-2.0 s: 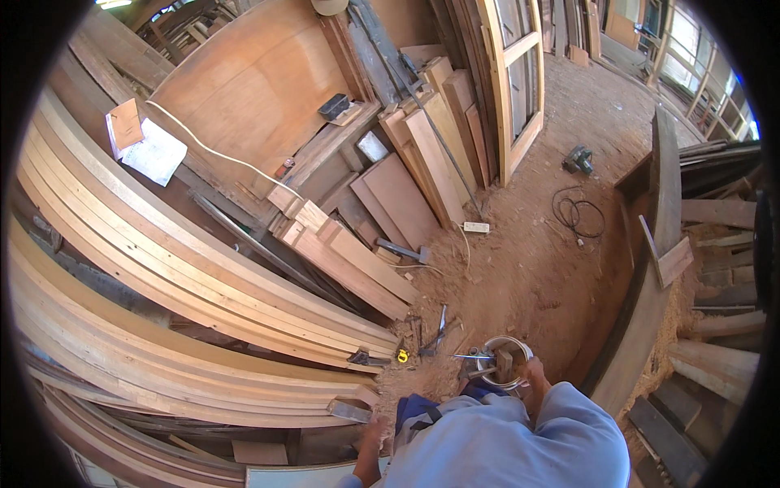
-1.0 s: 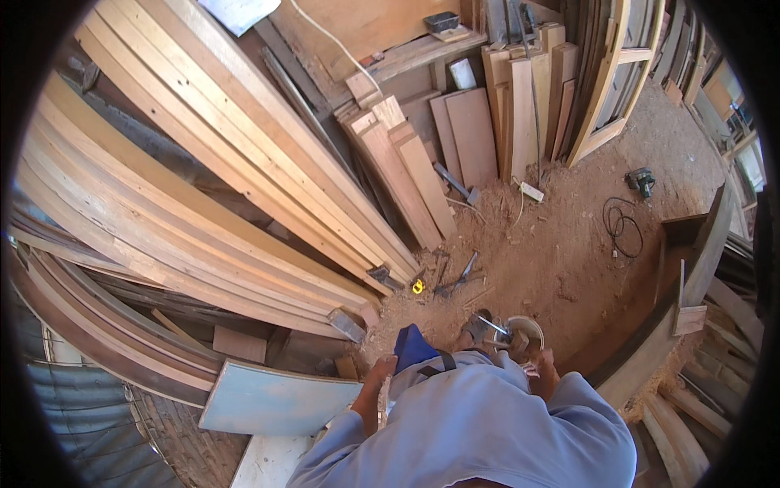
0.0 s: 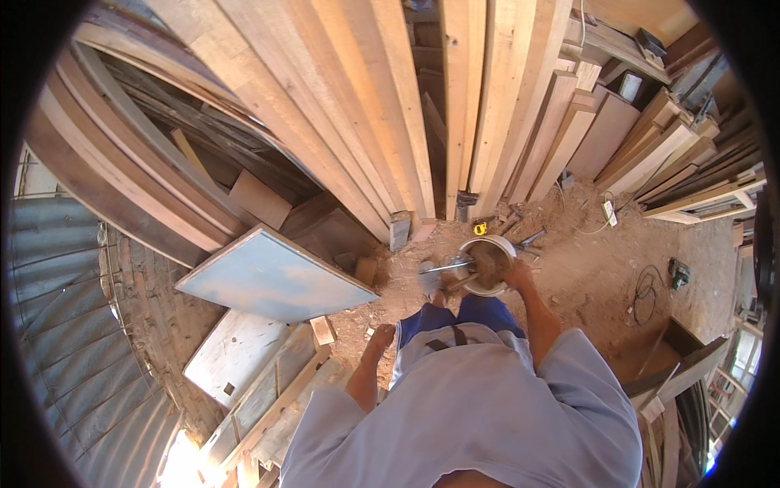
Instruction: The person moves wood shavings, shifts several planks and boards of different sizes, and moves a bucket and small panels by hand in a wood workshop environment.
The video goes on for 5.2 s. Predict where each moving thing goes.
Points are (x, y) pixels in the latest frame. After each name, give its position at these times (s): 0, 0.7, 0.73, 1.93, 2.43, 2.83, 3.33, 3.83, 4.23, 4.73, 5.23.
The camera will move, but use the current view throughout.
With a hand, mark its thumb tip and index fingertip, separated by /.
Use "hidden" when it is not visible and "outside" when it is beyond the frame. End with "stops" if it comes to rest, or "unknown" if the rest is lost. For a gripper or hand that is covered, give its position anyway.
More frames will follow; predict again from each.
white plastic bucket: (487, 265) (457, 268) (457, 268) (434, 266) (410, 244) (419, 253) (458, 287) (515, 343) (514, 343) (511, 346) (506, 353)
wooden marking gauge: (481, 270) (481, 270) (481, 270) (481, 270) (418, 279) (548, 347) (515, 435) (512, 443) (519, 450) stops
metal shears: (458, 262) (458, 262) (458, 262) (458, 262) (458, 262) (458, 262) (458, 262) (458, 262) (458, 262) (472, 361) (517, 414)
left hand: (393, 328)/(392, 335) (435, 348)/(419, 337) (433, 348)/(418, 337) (423, 290)/(427, 283) (388, 278)/(398, 268) (393, 274)/(404, 261) (434, 299)/(441, 288) (490, 342)/(498, 333) (490, 337)/(489, 339) (475, 337)/(488, 333) (481, 342)/(493, 339)
right hand: (497, 270)/(504, 267) (480, 266)/(484, 264) (480, 268)/(484, 265) (466, 277)/(473, 266) (434, 284)/(446, 267) (555, 363)/(558, 351) (519, 448)/(511, 447) (517, 458)/(513, 463) (522, 366)/(532, 362) (482, 379)/(491, 372) (504, 398)/(508, 399)

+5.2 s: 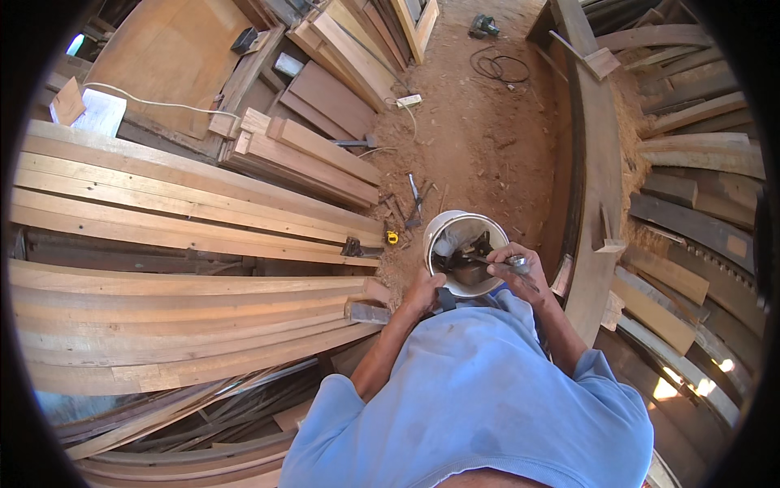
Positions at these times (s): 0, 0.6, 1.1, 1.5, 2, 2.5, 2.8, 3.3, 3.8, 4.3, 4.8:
white plastic bucket: (467, 253) (462, 258) (458, 263) (454, 261) (445, 261) (440, 261) (441, 267) (432, 270) (420, 269) (421, 274) (424, 279)
metal shears: (502, 262) (439, 288) (439, 288) (439, 288) (439, 288) (421, 290) (421, 238) (410, 245) stops
long yellow-handled screwdriver: (475, 259) (482, 291) (414, 243) stops
small white plastic bag: (444, 246) (444, 246) (457, 250) (502, 228) (414, 272) stops
brown wooden block: (400, 289) (400, 289) (400, 289) (400, 289) (400, 289) (400, 289) (400, 289) (440, 279) (456, 223) (419, 297) (419, 297)
left hand: (443, 278)/(448, 264) (441, 280)/(444, 267) (439, 281)/(440, 267) (434, 280)/(436, 265) (431, 279)/(430, 265) (427, 284)/(429, 273) (427, 296)/(432, 285) (419, 296)/(420, 282) (410, 295)/(410, 274) (408, 298)/(408, 284) (418, 297)/(418, 292)
right hand: (491, 271)/(495, 266) (477, 260)/(468, 247) (479, 258)/(476, 235) (518, 243)/(517, 213) (486, 251)/(483, 217) (436, 291)/(428, 277) (440, 250)/(442, 241) (442, 276)/(439, 259) (468, 233)/(467, 211) (529, 228)/(535, 206) (597, 244)/(611, 245)

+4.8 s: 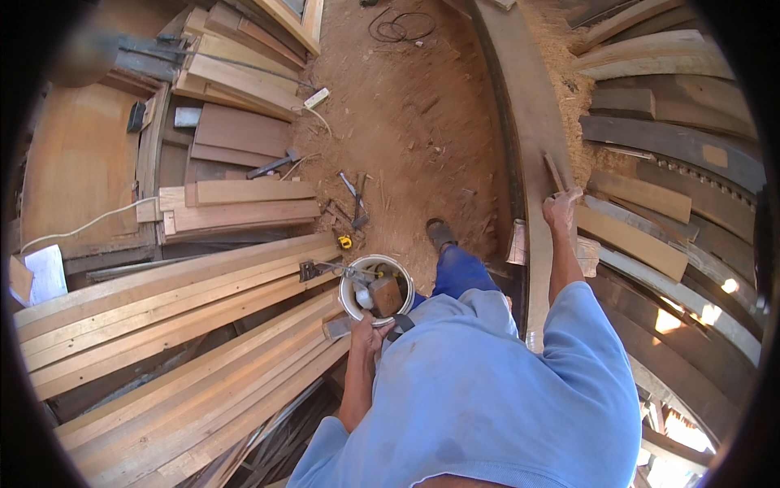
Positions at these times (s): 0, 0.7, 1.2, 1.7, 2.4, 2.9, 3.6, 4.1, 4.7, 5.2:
white plastic bucket: (377, 290) (366, 291) (353, 328) (347, 371) (353, 367) (343, 381) (330, 396) (327, 404) (325, 402) (333, 395)
wooden marking gauge: (561, 189) (394, 271) (412, 290) stops
left hand: (376, 310)/(375, 304) (370, 315)/(368, 304) (370, 341)/(363, 329) (368, 377)/(358, 370) outside stops
right hand: (553, 197)/(571, 192) (415, 268)/(404, 255) (372, 301)/(363, 289) (362, 344)/(361, 337) (358, 340)/(361, 340) (347, 355)/(350, 355) (336, 381)/(341, 378) (327, 391)/(332, 390) (330, 389)/(335, 388) (341, 383)/(344, 379)

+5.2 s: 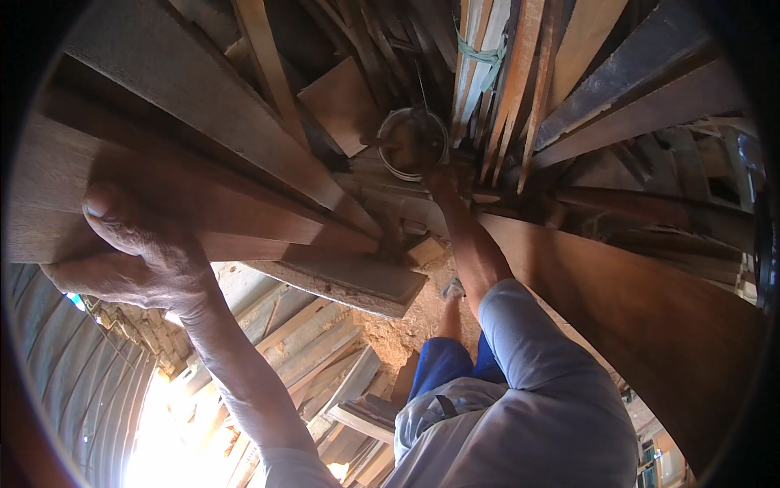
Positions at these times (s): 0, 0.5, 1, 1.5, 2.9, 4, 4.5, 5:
light blue panel: (341, 281) (341, 281) (341, 281) (341, 281) (340, 318) (359, 346) (301, 361) (311, 418)
left hand: (101, 173)/(62, 227) (113, 160)/(45, 229) (132, 130)/(46, 207) (133, 113)/(46, 193) (126, 121)/(48, 201) (142, 133)/(67, 176) (379, 293)/(366, 289) (382, 438)/(376, 436)
right hand: (426, 167)/(428, 171) (447, 242)/(445, 244) (493, 312)/(496, 309) (490, 331)/(487, 335) (381, 375)/(394, 350) (494, 325)/(497, 321) (525, 339)/(528, 337) (505, 334)/(511, 332)

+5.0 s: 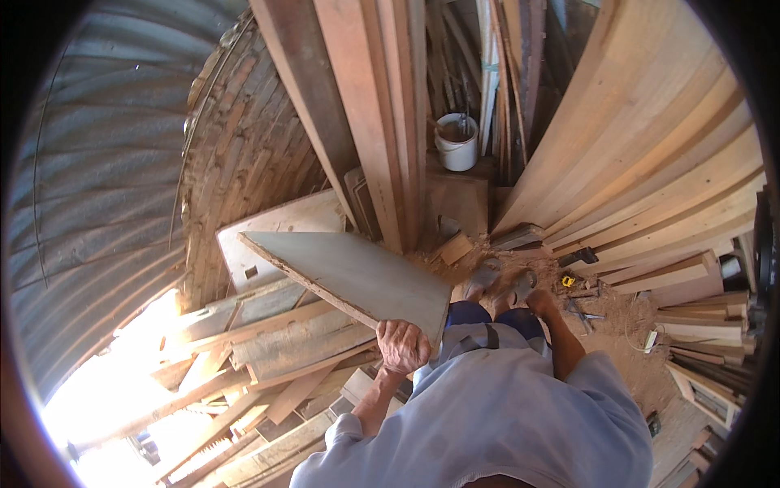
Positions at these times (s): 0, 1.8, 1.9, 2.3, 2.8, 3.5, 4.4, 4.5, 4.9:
light blue panel: (363, 278) (329, 286) (328, 283) (327, 268) (347, 222) (295, 259) outside stops
left hand: (424, 333)/(418, 331) (422, 322)/(416, 326) (423, 322)/(416, 326) (442, 318)/(433, 314) (382, 300)/(382, 291) (405, 316)/(408, 317) (472, 291)/(467, 295) (470, 294)/(467, 291) (434, 286)/(428, 282)
right hand: (528, 301)/(533, 301) (518, 254)/(516, 255) (513, 257)/(512, 257) (384, 267)/(385, 249) (414, 175)/(418, 145) (349, 203)/(349, 187) unknown

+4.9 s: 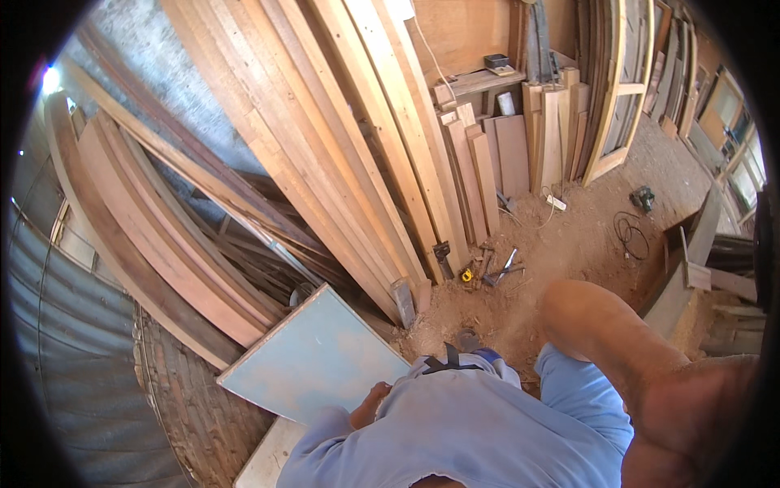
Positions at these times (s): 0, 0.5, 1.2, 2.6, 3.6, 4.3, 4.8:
left hand: (394, 384)/(391, 388) (421, 347)/(417, 352) (499, 306)/(492, 312) (574, 210)/(572, 213) (594, 177)/(593, 177) (594, 192)/(589, 194) (609, 198)/(607, 200)
right hand: outside/(648, 481) (697, 344)/(690, 323) (611, 358)/(621, 362) (671, 282)/(677, 295) (679, 265)/(684, 283) stops

